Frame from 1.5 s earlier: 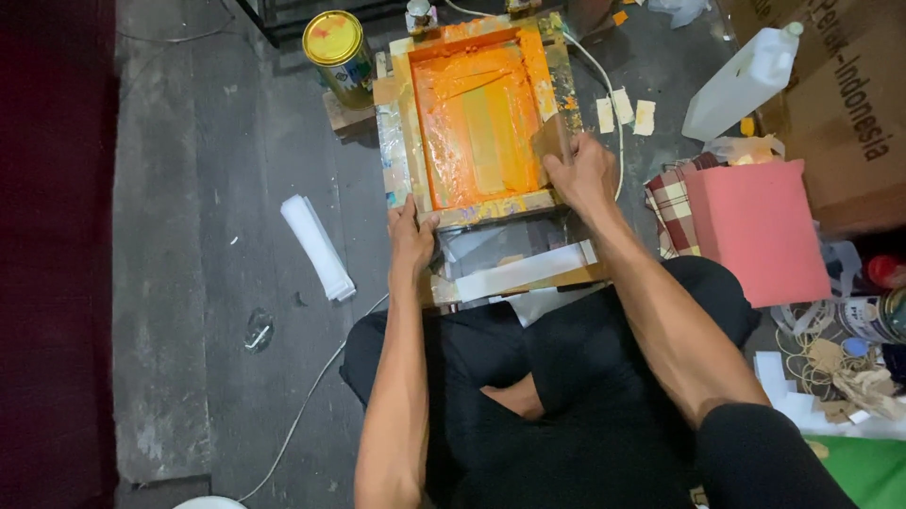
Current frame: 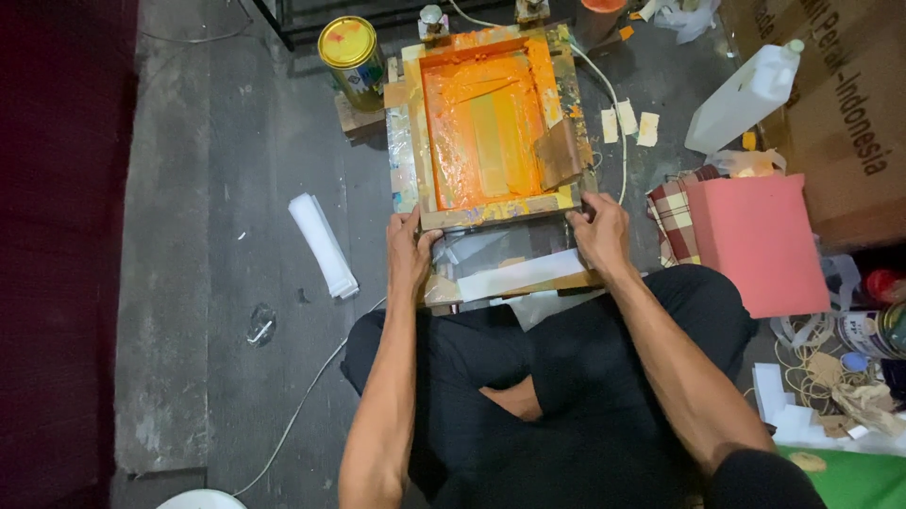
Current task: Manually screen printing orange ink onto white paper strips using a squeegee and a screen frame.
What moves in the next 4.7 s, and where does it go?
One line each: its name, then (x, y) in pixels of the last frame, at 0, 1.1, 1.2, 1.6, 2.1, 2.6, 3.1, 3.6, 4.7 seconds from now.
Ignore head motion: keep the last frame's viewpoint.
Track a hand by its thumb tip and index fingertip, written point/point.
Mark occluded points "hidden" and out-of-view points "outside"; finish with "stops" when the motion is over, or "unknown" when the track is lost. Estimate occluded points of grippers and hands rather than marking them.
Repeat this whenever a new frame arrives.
wooden screen frame with orange ink: (488, 129) (488, 127) (490, 122) (490, 116) (488, 112) (486, 106) (479, 103) (477, 102) (487, 134)
white paper strip: hidden hidden (488, 211) (488, 211) (488, 211) (488, 211) (488, 211) (477, 209) (487, 287)
left hand: (443, 232)/(421, 204) (417, 209)/(407, 185) (415, 204)/(405, 180) (409, 193)/(404, 167) (408, 179)/(395, 175) (404, 166)/(394, 175) (396, 158)/(388, 169) (396, 155)/(387, 165) (423, 225)/(417, 223)
right hand: (569, 218)/(578, 198) (580, 194)/(591, 169) (580, 190)/(591, 165) (583, 174)/(598, 151) (589, 147)/(607, 133) (593, 132)/(609, 120) (512, 233)/(516, 221) (500, 254)/(500, 241) (565, 228)/(556, 221)

